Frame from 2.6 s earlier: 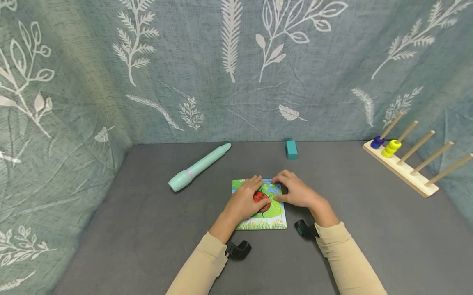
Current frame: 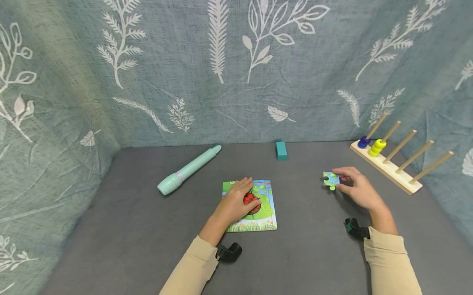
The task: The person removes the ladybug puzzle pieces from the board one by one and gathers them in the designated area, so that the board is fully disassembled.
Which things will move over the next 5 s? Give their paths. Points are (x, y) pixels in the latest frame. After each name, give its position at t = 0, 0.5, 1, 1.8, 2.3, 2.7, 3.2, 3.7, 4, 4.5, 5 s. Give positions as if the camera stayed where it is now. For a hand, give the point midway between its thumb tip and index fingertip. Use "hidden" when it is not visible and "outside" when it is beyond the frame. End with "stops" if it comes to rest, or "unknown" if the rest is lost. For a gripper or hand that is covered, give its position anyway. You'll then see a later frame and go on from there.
blue corner puzzle piece with green leaves: (331, 179) (343, 182) stops
left hand: (248, 191) (248, 191) (249, 191) (235, 193) stops
right hand: (321, 177) (334, 180) (336, 177) (287, 175) (245, 186) (241, 188) (240, 190) (241, 189) stops

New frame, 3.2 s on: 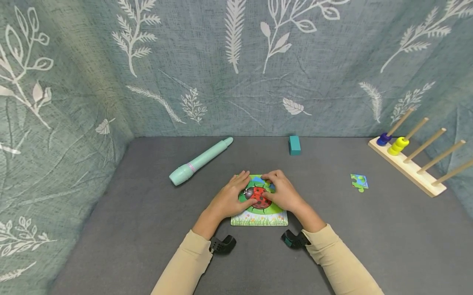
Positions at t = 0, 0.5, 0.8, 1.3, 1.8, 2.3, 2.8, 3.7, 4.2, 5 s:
blue, green and red edge puzzle piece: (259, 184) (259, 184) (258, 183) (258, 183) (261, 182) (286, 177) (328, 175) (334, 178) stops
right hand: (251, 184) (252, 183) (251, 182) (251, 183) (253, 180) (278, 175) (318, 174) (326, 175) (315, 172) (248, 183)

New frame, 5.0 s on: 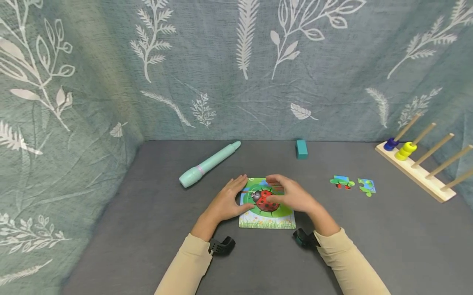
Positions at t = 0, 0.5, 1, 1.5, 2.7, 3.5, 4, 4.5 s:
green corner puzzle piece with ladybug eyes: (251, 186) (251, 186) (252, 187) (252, 187) (308, 179) (320, 179) stops
right hand: (256, 186) (245, 190) (245, 186) (245, 186) (300, 176) (313, 174) (279, 194) (274, 200)

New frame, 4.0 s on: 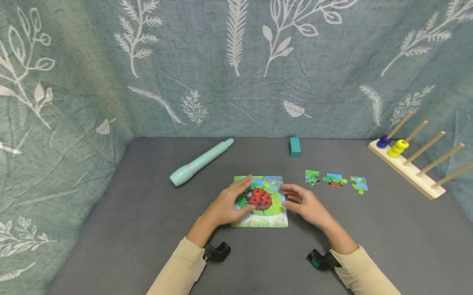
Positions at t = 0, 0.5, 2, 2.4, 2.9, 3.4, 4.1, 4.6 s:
light green and red edge puzzle piece: (275, 200) (275, 200) (291, 191) (331, 195) (366, 206) (364, 206) (360, 206) (360, 206)
left hand: (245, 193) (254, 202) (255, 205) (254, 205) (255, 204) (255, 205) (245, 200) (240, 201)
right hand: (271, 193) (266, 198) (284, 190) (320, 194) (354, 202) (353, 203) (356, 198) (328, 193)

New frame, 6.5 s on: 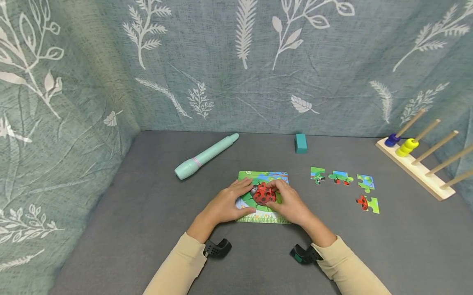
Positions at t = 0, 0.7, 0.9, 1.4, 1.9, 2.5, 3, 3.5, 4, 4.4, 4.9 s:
red puzzle piece with black spots: (264, 193) (275, 184) (285, 184) (331, 191) (344, 195) stops
right hand: (256, 193) (266, 184) (278, 184) (321, 189) (333, 195) (334, 196) (329, 192) (294, 189) (247, 192) (243, 195) (243, 195)

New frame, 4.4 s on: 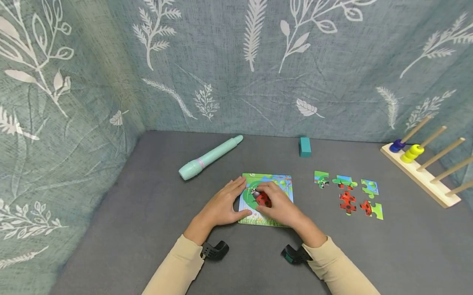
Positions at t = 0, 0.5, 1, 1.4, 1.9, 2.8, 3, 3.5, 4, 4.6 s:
green edge puzzle piece with ladybug head: (252, 198) (254, 198) (255, 198) (261, 195) (300, 193) (322, 198) stops
right hand: (246, 196) (246, 197) (247, 197) (252, 194) (291, 191) (305, 195) (294, 200) (276, 211) stops

